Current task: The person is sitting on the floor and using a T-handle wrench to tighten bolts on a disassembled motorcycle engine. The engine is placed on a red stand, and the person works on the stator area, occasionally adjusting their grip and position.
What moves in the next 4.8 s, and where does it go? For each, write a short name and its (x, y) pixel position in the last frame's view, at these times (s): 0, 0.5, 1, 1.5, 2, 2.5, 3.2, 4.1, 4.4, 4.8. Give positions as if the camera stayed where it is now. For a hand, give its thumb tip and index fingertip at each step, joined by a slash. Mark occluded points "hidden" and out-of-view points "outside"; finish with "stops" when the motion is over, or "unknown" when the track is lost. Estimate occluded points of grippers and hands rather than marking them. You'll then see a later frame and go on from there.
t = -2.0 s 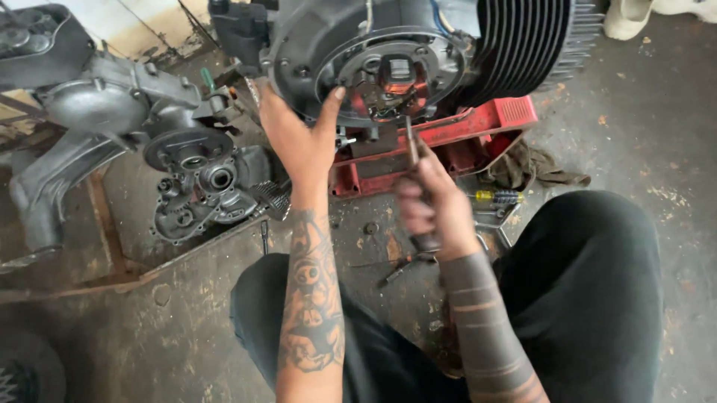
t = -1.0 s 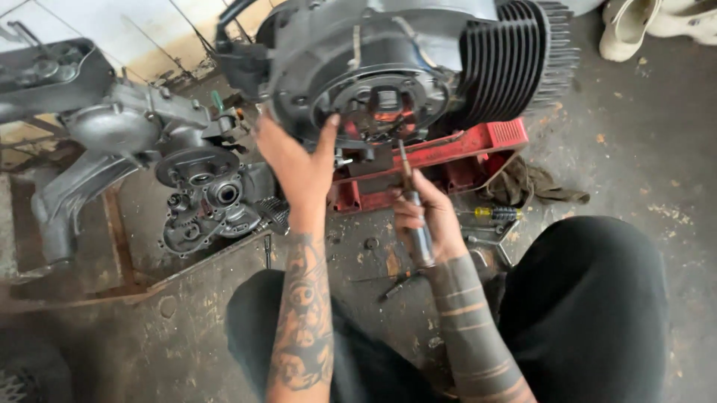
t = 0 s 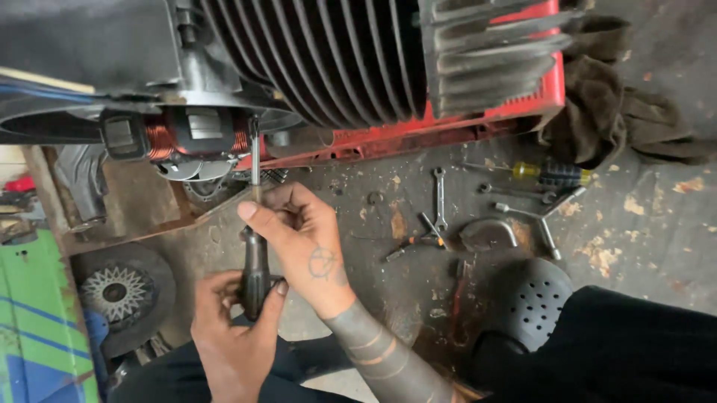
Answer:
dark-handled screwdriver: (255, 222) (250, 225) (274, 225) (278, 222) (280, 216) (274, 218) (270, 216) (265, 228) (267, 221) (264, 215)
left hand: (281, 290)/(242, 278) (273, 298)/(232, 289) (299, 313)/(285, 295) (302, 299)/(262, 270) (178, 124)/(6, 156) (152, 125)/(75, 107) (145, 114)/(103, 94) (144, 119)/(104, 99) (146, 110)/(95, 94) (154, 104)/(98, 88)
right hand: (249, 214)/(258, 212) (251, 212)/(249, 195) (281, 192)/(254, 201) (271, 266)/(276, 246) (299, 228)/(269, 228) (296, 221)/(258, 234) (291, 221)/(266, 231) (275, 232)/(267, 175) (293, 213)/(270, 201) (259, 210)/(270, 159)

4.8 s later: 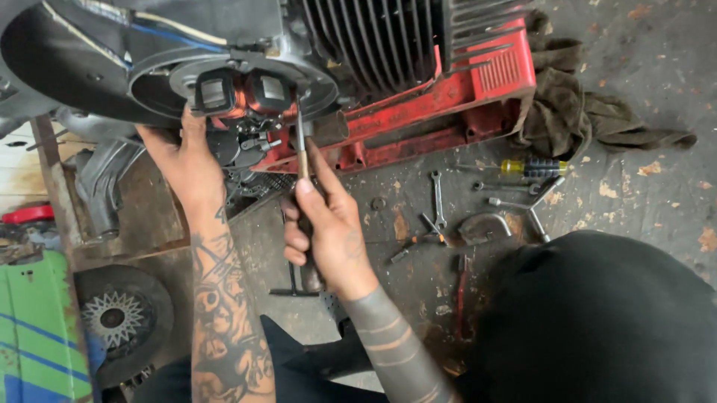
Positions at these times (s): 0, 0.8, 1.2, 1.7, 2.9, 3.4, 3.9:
dark-handled screwdriver: (306, 193) (364, 213) (430, 212) (495, 219) (449, 221) (436, 222) (359, 237)
left hand: (196, 106)/(148, 93) (201, 117)/(138, 110) (289, 224)/(266, 215) (384, 259)/(376, 249) (360, 226)/(355, 219) (350, 223)/(347, 221) (228, 201)/(225, 194)
right hand: (305, 184)/(308, 145) (364, 209)/(352, 161) (421, 201)/(418, 202) (482, 208)/(494, 209) (436, 226)/(438, 225) (420, 227)/(422, 224) (355, 256)/(354, 227)

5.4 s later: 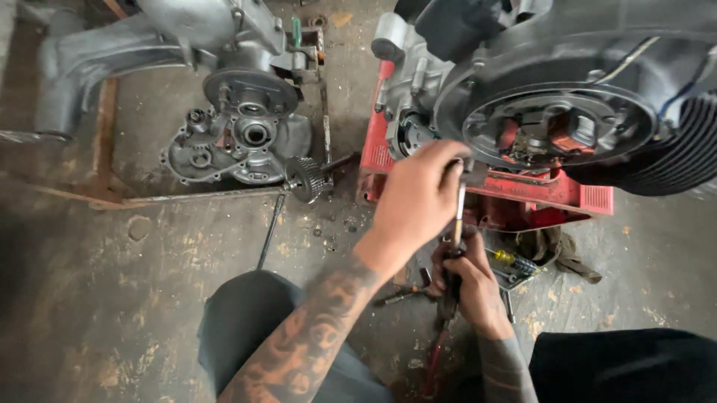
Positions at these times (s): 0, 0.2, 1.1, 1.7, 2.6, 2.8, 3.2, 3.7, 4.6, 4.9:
dark-handled screwdriver: (456, 246) (466, 252) (500, 264) (498, 262) (501, 226) (501, 221) (502, 216) (514, 218) (509, 221) (516, 222)
small metal screw: hidden hidden (503, 178) (516, 169) (537, 138) (538, 134) (536, 129) (542, 132) (533, 134) (538, 131)
left hand: (457, 169)/(472, 152) (464, 165)/(470, 149) (499, 171)/(505, 164) (507, 168)/(505, 164) (504, 180)/(520, 139) (512, 181)/(526, 138) (515, 183)/(522, 129) (533, 179)/(525, 135) (526, 192)/(526, 214) (518, 191)/(536, 194)
right hand: (447, 262)/(449, 229) (456, 266)/(470, 227) (485, 289)/(505, 235) (493, 271)/(502, 233) (514, 225)/(505, 201) (509, 222)/(504, 196) (517, 217)/(503, 193) (526, 209)/(503, 203) (515, 255)/(480, 240) (511, 254)/(500, 249)

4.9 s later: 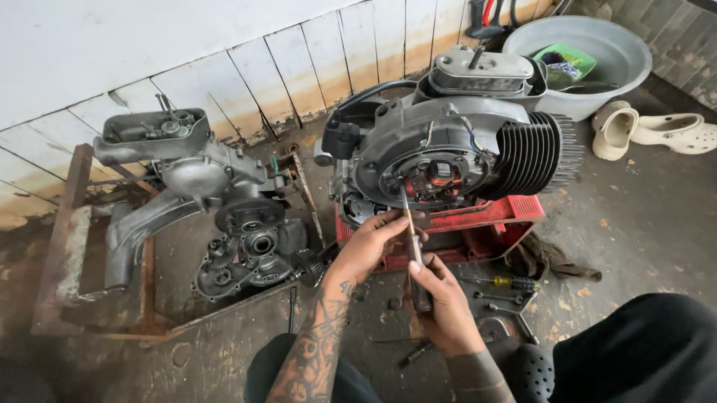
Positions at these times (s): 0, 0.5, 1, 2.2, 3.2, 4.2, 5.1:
small metal screw: (400, 180) (397, 180) (394, 183) (383, 189) (382, 184) (391, 185) (394, 190)
left hand: (403, 221)/(421, 219) (405, 224)/(410, 220) (405, 227)/(415, 227) (350, 184)/(317, 154) (349, 189)/(315, 154) (367, 206)/(349, 196) (435, 289)/(416, 269)
right hand: (418, 266)/(413, 266) (427, 258)/(404, 267) (423, 256)/(404, 252) (414, 256)/(408, 253) (406, 243)/(404, 212) (424, 245)/(404, 229) (411, 220)/(395, 226)

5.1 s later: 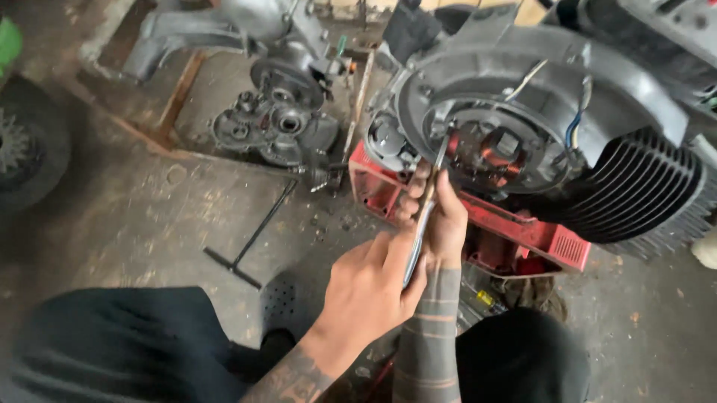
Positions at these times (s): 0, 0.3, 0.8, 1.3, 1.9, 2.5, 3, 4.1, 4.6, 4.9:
dark-handled screwdriver: (427, 207) (425, 194) (421, 183) (404, 179) (400, 172) (399, 170) (400, 170) (399, 180) (407, 189) (410, 189)
small metal screw: (450, 127) (458, 125) (456, 118) (439, 120) (434, 109) (433, 107) (436, 110) (440, 120) (455, 123) (456, 129)
left hand: (417, 260)/(411, 227) (403, 244)/(403, 229) (402, 240)/(390, 211) (357, 202)/(387, 247) (370, 223)/(364, 220) (380, 229)/(367, 198) (386, 231)/(375, 186) (375, 191)/(388, 219) (393, 225)/(392, 183) (391, 211)/(405, 208)
right hand: (446, 176)/(425, 171) (442, 166)/(419, 174) (442, 152)/(424, 157) (425, 170)/(406, 164) (412, 189)/(395, 163) (408, 188)/(395, 154) (413, 173)/(408, 138) (411, 186)/(416, 164) (695, 180)/outside (673, 187)/outside

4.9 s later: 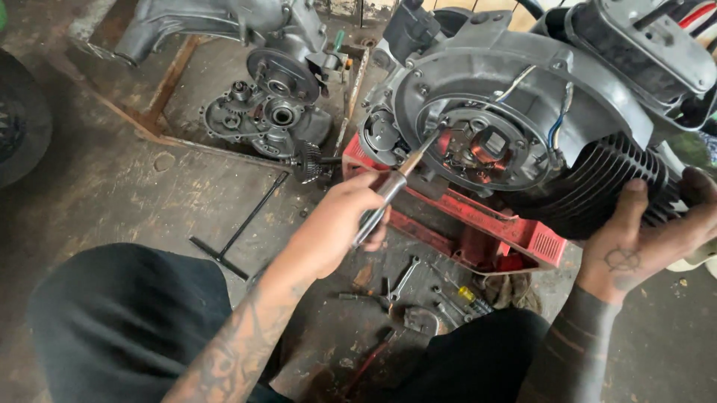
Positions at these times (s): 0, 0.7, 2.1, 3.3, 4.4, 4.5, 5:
dark-handled screwdriver: (398, 180) (409, 180) (414, 178) (406, 186) (375, 205) (374, 207) (420, 225)
small metal screw: (443, 124) (446, 125) (446, 121) (442, 127) (426, 119) (426, 119) hidden
left hand: (380, 201)/(393, 199) (398, 191)/(412, 186) (417, 193)/(421, 152) (417, 181)/(437, 146) (384, 218)/(388, 205) (382, 223)/(388, 213) (408, 186)/(394, 174)
right hand: (637, 185)/(696, 171) (640, 192)/(686, 177) (641, 188)/(668, 175) (627, 193)/(661, 180) (599, 209)/(639, 195) (551, 231)/(594, 208) (398, 260)/(418, 234)

